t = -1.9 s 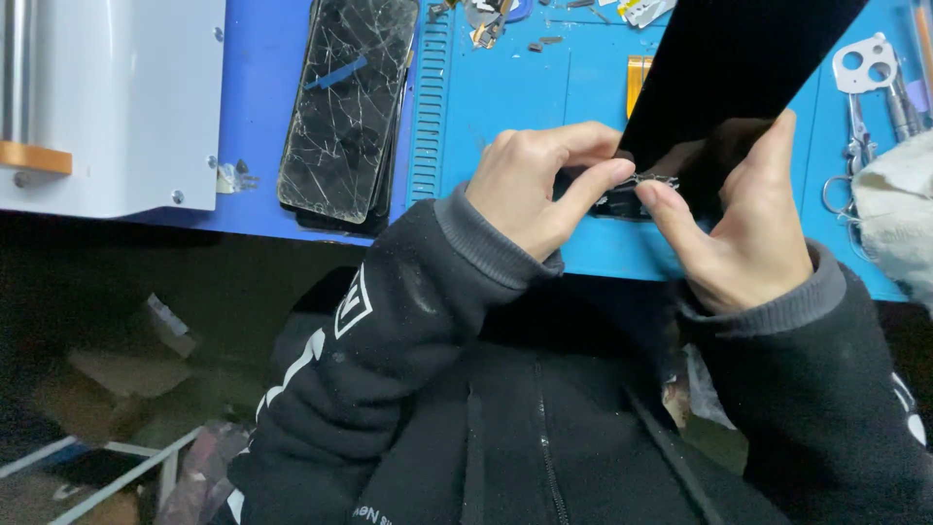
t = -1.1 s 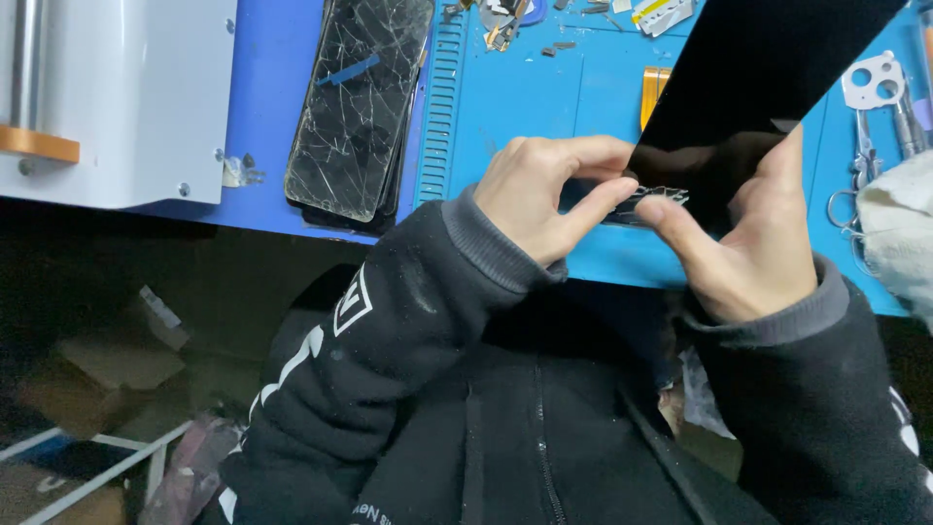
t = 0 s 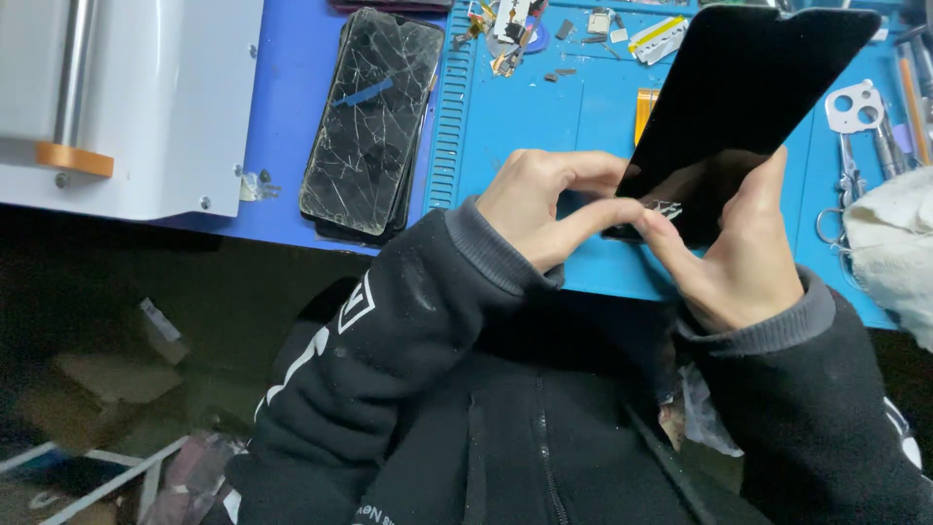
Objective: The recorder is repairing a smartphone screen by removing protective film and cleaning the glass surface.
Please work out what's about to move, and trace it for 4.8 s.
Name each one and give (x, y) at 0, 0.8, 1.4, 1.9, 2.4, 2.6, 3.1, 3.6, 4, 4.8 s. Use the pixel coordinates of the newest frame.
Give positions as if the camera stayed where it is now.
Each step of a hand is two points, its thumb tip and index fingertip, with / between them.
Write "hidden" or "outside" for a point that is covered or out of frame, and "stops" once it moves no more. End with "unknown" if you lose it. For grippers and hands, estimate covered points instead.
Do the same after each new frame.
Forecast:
right hand: (637, 213)/(711, 133) (639, 225)/(706, 133) (645, 216)/(713, 132) (645, 198)/(715, 134) (651, 215)/(699, 130) (656, 198)/(713, 133) (659, 213)/(696, 136) (664, 221)/(706, 153) (666, 206)/(689, 174) (665, 210)/(709, 158)

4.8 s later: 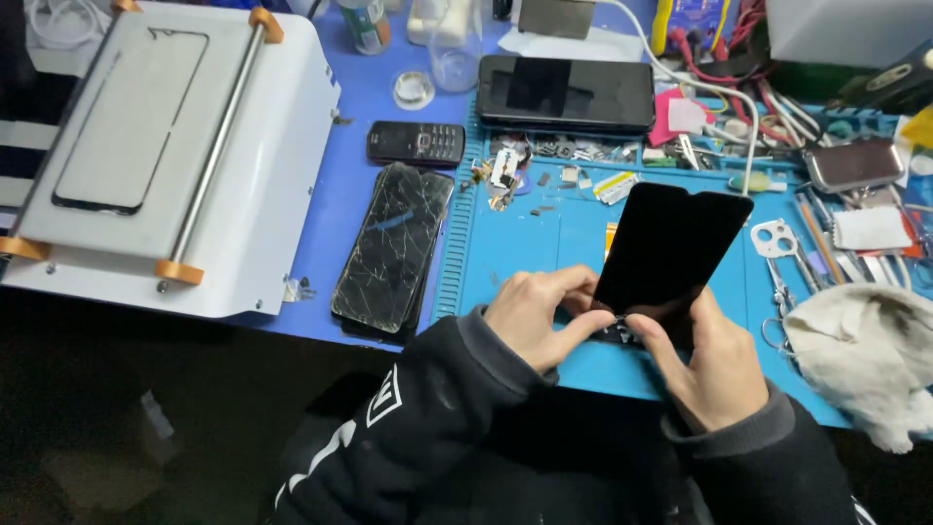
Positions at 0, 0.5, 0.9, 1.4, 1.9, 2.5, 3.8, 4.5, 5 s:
left hand: (609, 320)/(596, 296) (609, 326)/(598, 299) (611, 328)/(601, 303) (608, 306)/(599, 303) (625, 336)/(621, 300) (619, 320)/(605, 303) (606, 340)/(604, 298) (604, 334)/(594, 294) (607, 331)/(604, 288)
right hand: (636, 323)/(666, 282) (642, 317)/(661, 290) (636, 340)/(656, 298) (629, 333)/(675, 285) (643, 339)/(649, 303) (641, 331)/(655, 319) (629, 325)/(653, 290) (622, 329)/(646, 296) (620, 341)/(635, 301)

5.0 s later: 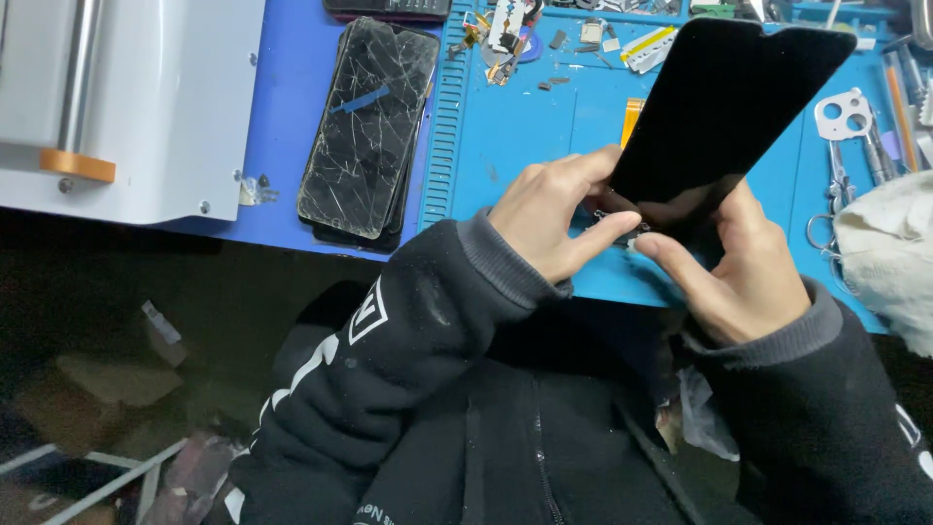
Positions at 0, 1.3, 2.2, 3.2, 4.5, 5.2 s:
black smartphone display panel: (719, 121) (711, 121) (723, 125) (719, 128) (715, 126) (703, 107)
left hand: (633, 223)/(634, 170) (623, 226)/(628, 156) (598, 202)/(600, 198) (599, 213)/(605, 210) (593, 231)/(596, 207) (613, 142)/(646, 87)
right hand: (647, 235)/(672, 186) (638, 226)/(685, 164) (622, 222)/(702, 177) (616, 229)/(693, 176) (613, 229)/(691, 169) (771, 144)/(761, 106)

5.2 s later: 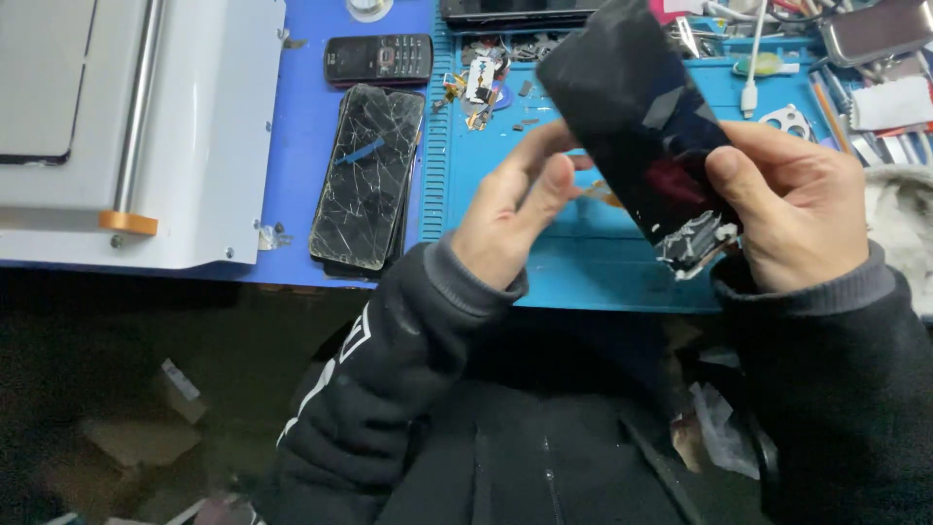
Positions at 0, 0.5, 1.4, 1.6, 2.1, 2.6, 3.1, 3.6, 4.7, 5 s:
black smartphone display panel: (644, 134) (537, 150) (541, 161) (552, 169) (552, 168) (549, 169) stops
left hand: (564, 171)/(590, 123) (553, 115)/(583, 104) (607, 154)/(576, 95) (617, 159)/(589, 103) (614, 162)/(588, 104) (609, 162)/(584, 98) (612, 165)/(585, 101) (608, 165)/(582, 106) (606, 165)/(578, 105) (599, 164)/(578, 100)
right hand: (705, 160)/(693, 129) (668, 180)/(647, 182) (637, 196)/(622, 148) (622, 213)/(627, 155) (627, 198)/(621, 142) (622, 200)/(611, 142) (625, 201)/(614, 141) (629, 207)/(623, 138) (625, 199)/(614, 140) (629, 205)/(614, 146)

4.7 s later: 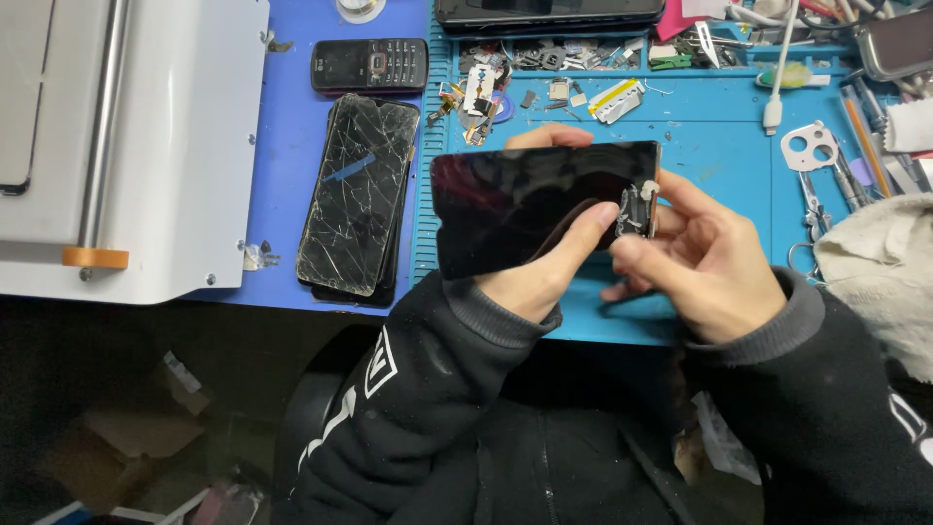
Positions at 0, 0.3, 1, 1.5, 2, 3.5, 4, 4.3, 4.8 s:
right hand: (629, 238)/(619, 170) (633, 244)/(619, 176) (640, 242)/(620, 180) (637, 243)/(618, 180) (639, 238)/(612, 190) (620, 240)/(613, 186) (622, 238)/(614, 191) stops

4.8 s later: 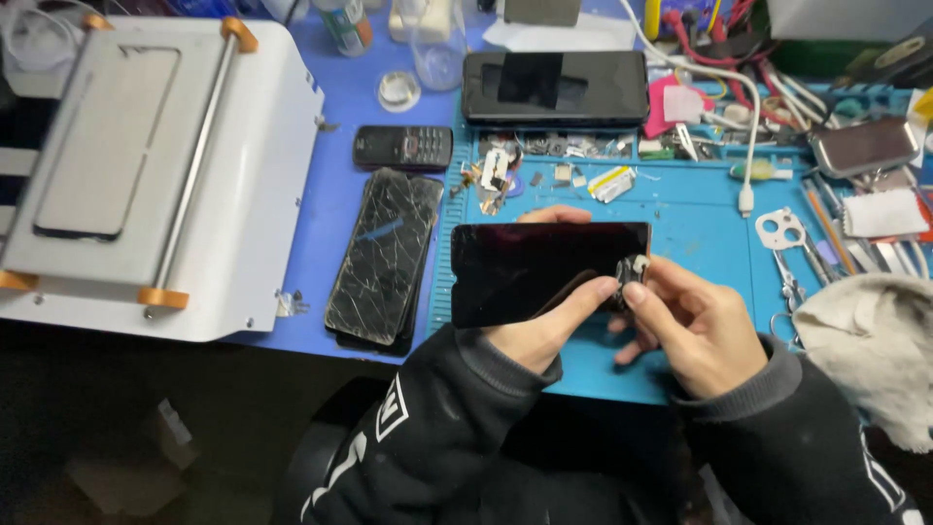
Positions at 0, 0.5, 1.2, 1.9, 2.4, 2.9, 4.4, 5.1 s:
left hand: (609, 285)/(584, 220) (600, 286)/(585, 221) (609, 289)/(588, 224) (611, 289)/(590, 225) (608, 281)/(589, 221) (596, 270)/(574, 210) (606, 281)/(591, 220) (601, 278)/(582, 217)
right hand: (632, 297)/(617, 266) (630, 298)/(618, 263) (625, 303)/(623, 253) (626, 304)/(622, 252) (645, 292)/(635, 273) (629, 290)/(621, 302) (624, 304)/(623, 309) (637, 298)/(625, 313)

